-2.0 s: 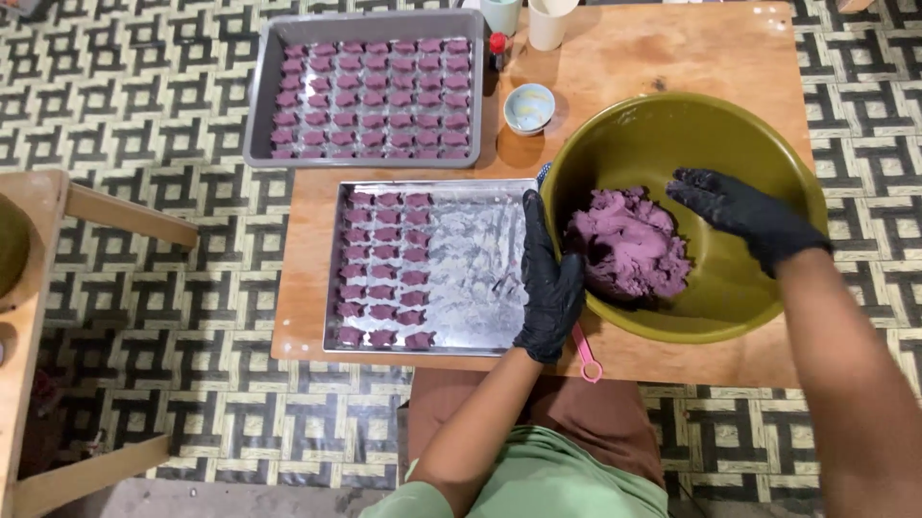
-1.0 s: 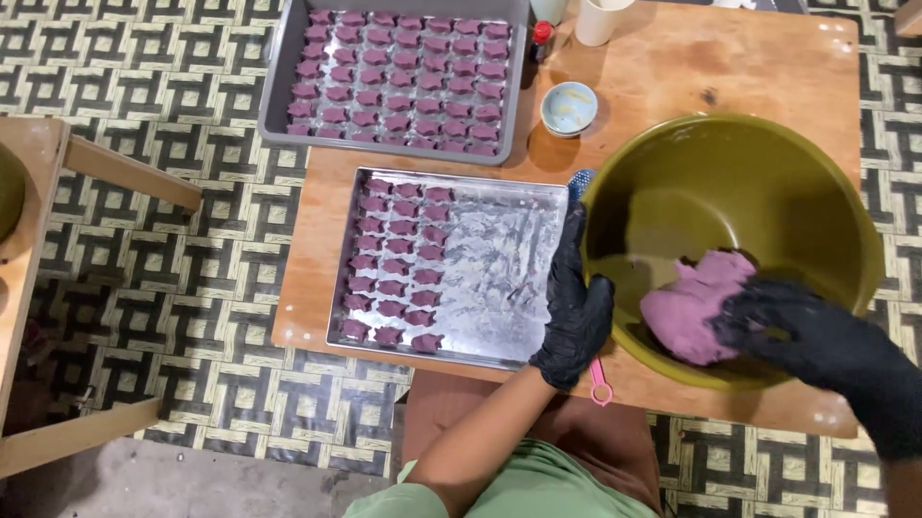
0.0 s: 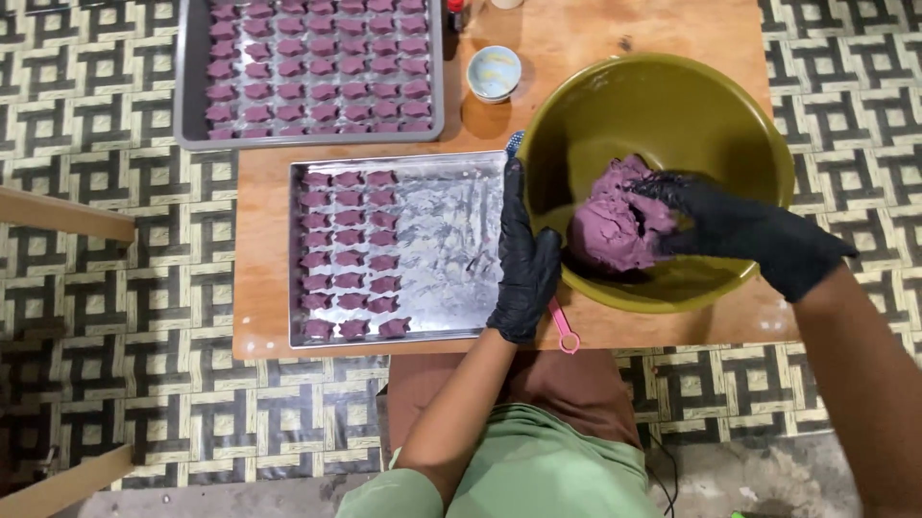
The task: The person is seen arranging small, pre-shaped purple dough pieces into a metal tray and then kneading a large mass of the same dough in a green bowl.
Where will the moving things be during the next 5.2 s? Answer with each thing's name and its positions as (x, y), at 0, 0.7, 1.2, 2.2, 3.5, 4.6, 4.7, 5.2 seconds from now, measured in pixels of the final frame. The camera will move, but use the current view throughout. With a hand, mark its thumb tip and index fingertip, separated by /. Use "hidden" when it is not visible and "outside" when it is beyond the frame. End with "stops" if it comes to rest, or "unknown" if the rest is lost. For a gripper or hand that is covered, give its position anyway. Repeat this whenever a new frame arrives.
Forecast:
large lump of purple dough: (622, 217) (613, 215) (619, 215) (645, 236) (622, 209) (628, 231) (632, 231) (621, 213)
left hand: (551, 224)/(514, 165) (561, 203)/(511, 167) (550, 219)/(516, 170) (540, 223)/(501, 175) (547, 218)/(510, 172) (551, 214)/(512, 172) (552, 214)/(512, 172) (538, 219)/(509, 176)
right hand: (642, 250)/(631, 200) (571, 236)/(565, 213) (674, 176)/(641, 147) (668, 288)/(673, 251) (650, 214)/(642, 186) (631, 254)/(615, 228) (657, 277)/(642, 242) (589, 248)/(571, 211)

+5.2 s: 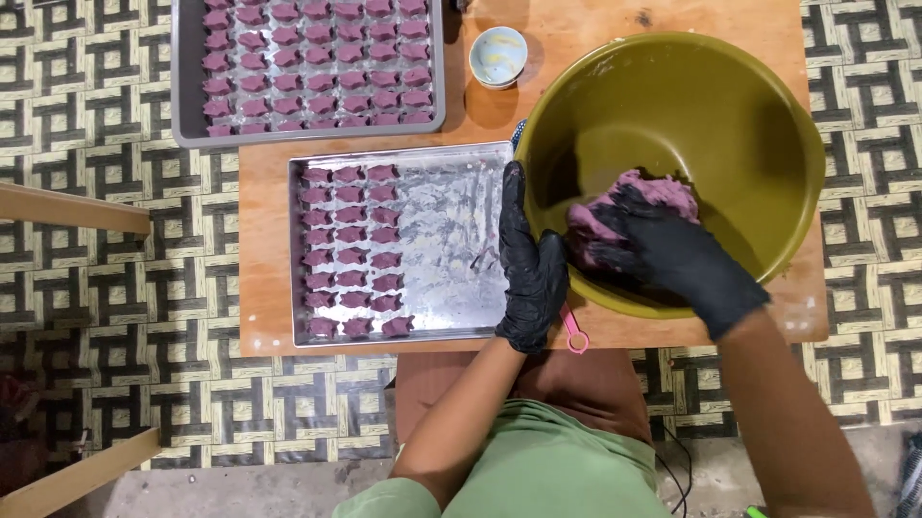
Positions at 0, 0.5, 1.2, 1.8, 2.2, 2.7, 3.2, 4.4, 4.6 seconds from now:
large lump of purple dough: (632, 219) (632, 237) (612, 239) (620, 249) stops
large olive-green plastic bowl: (668, 174) (668, 191) (658, 188) (665, 189) (657, 198) stops
left hand: (543, 226)/(512, 180) (541, 233)/(511, 184) (541, 230)/(511, 184) (546, 229)/(514, 183) (581, 236)/(574, 184) (649, 260)/(639, 203) (641, 262)/(636, 215) (668, 342)/(665, 322) (660, 340)/(659, 328)
right hand: (599, 250)/(581, 210) (614, 274)/(598, 221) (660, 229)/(652, 180) (824, 170)/(731, 128) (857, 199)/(773, 123) (799, 248)/(722, 151) (787, 252)/(755, 155) (839, 221)/(826, 131) (827, 219)/(818, 132)

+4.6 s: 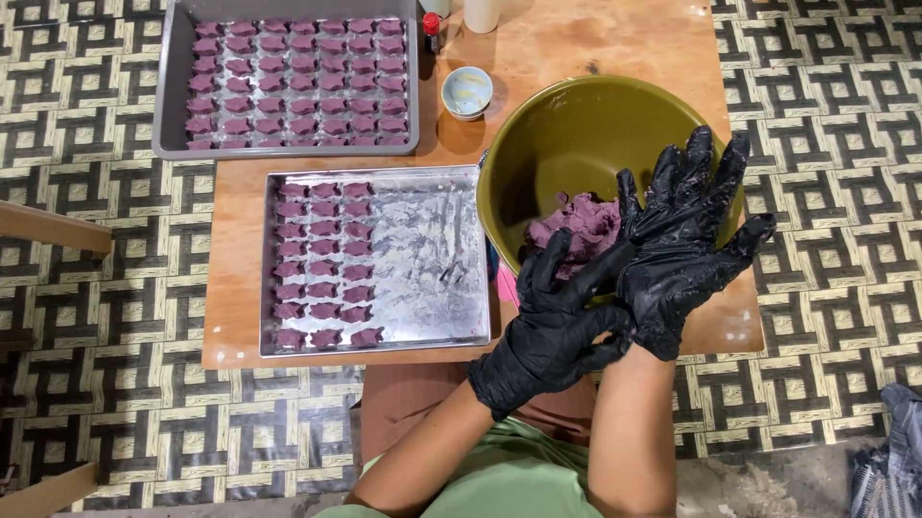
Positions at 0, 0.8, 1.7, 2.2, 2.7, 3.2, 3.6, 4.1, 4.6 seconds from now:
large lump of purple dough: (578, 233) (578, 233) (578, 233) (585, 229) (547, 206) (556, 203) (562, 213) (553, 237) (597, 242)
left hand: (623, 332)/(622, 321) (649, 352)/(653, 323) (621, 349)/(616, 299) (511, 233)/(471, 190) (515, 220)/(475, 184) (511, 223)/(474, 189) stops
right hand: (755, 219)/(743, 150) (745, 212)/(715, 141) (721, 185)/(672, 149) (623, 195)/(629, 180) (548, 215)/(546, 183) (536, 238)/(527, 197) (590, 188)/(587, 161) (490, 207)/(504, 200) (582, 253)/(572, 235)

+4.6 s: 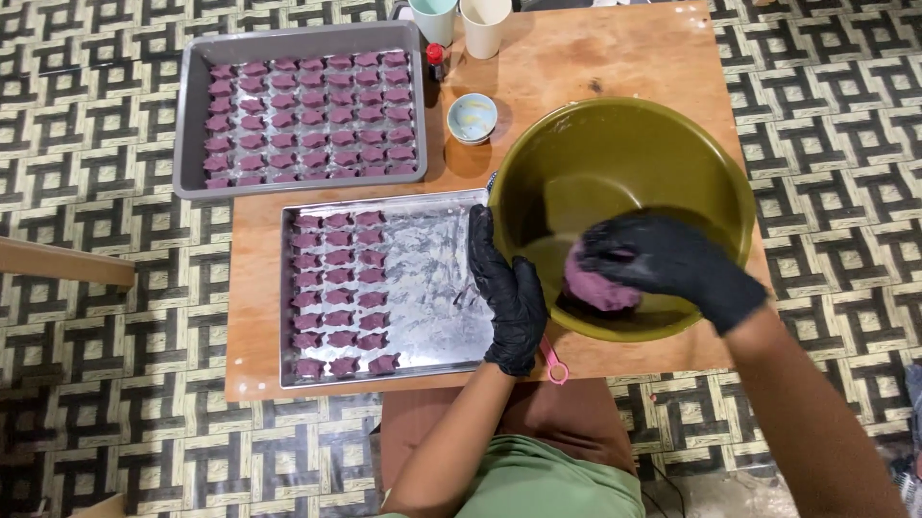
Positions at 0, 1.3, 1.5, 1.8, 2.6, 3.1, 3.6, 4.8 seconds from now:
large lump of purple dough: (602, 273) (626, 250) (634, 236) (619, 252) (579, 238) (589, 246) (568, 259) (573, 228)
large olive-green plastic bowl: (621, 219) (626, 212) (629, 198) (624, 208) (622, 212) stops
left hand: (517, 256)/(485, 217) (519, 261)/(493, 216) (507, 271)/(486, 225) (517, 261)/(497, 214) (512, 252)/(500, 201) (514, 259)/(507, 201) (516, 244)/(504, 201) (517, 257)/(504, 202)
right hand: (590, 274)/(580, 256) (619, 235)/(629, 200) (629, 225)/(628, 193) (609, 247)/(617, 214) (588, 248)/(590, 210) (575, 211)/(595, 184) (545, 281)/(555, 204) (595, 183)/(603, 173)

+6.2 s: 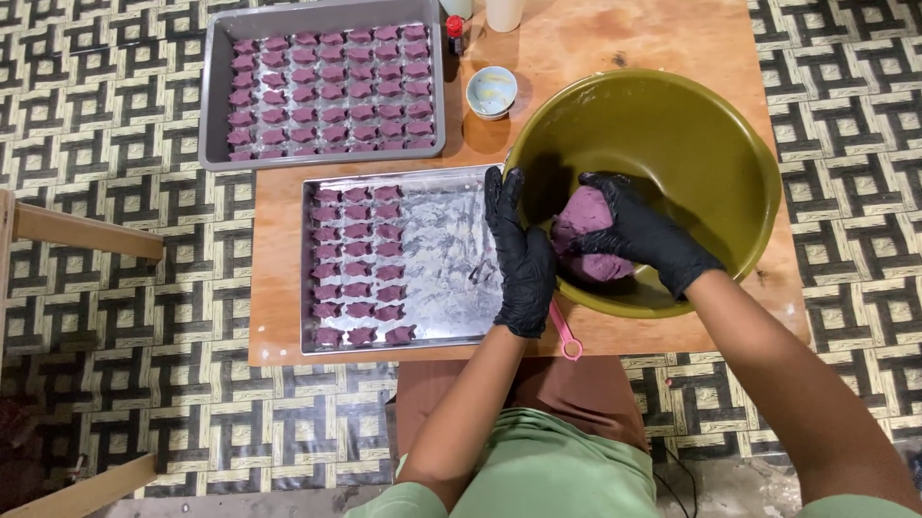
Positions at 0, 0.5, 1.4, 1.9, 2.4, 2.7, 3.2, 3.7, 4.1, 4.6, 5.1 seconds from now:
large lump of purple dough: (591, 235) (595, 237) (605, 230) (671, 170) (592, 216) (591, 216) (583, 224) (661, 211) (652, 190) (596, 214) (631, 193)
large olive-green plastic bowl: (644, 193) (643, 195) (647, 199) (643, 203) (641, 203) (640, 202) (645, 196) (642, 202) (641, 204) (640, 204) (648, 214)
right hand: (575, 250)/(585, 179) (576, 236)/(587, 193) (578, 219)/(595, 190) (682, 163)/(705, 124) (640, 241)/(626, 172) (615, 176)/(633, 139) (564, 253)/(569, 209) (649, 228)/(665, 188) (661, 222)/(690, 166) (599, 274)/(577, 180) (604, 188)/(617, 171)

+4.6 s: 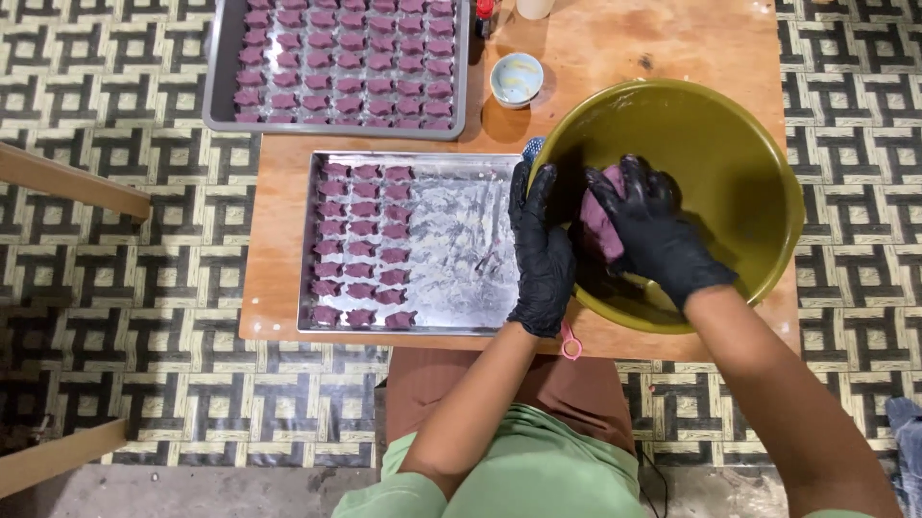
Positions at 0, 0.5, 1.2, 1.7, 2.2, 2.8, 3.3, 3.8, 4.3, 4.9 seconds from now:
large lump of purple dough: (612, 213) (656, 193) (632, 219) (610, 225) (662, 232) (624, 238) (630, 252) (656, 244) (657, 239) (654, 253)
right hand: (605, 273)/(595, 177) (625, 186)/(639, 171) (667, 238)/(656, 175) (590, 226)/(583, 214) (690, 253)/(664, 231) (616, 305)/(602, 286) (613, 214)/(610, 191) (692, 268)/(665, 242) (592, 247)/(610, 235) (697, 285)/(694, 243)

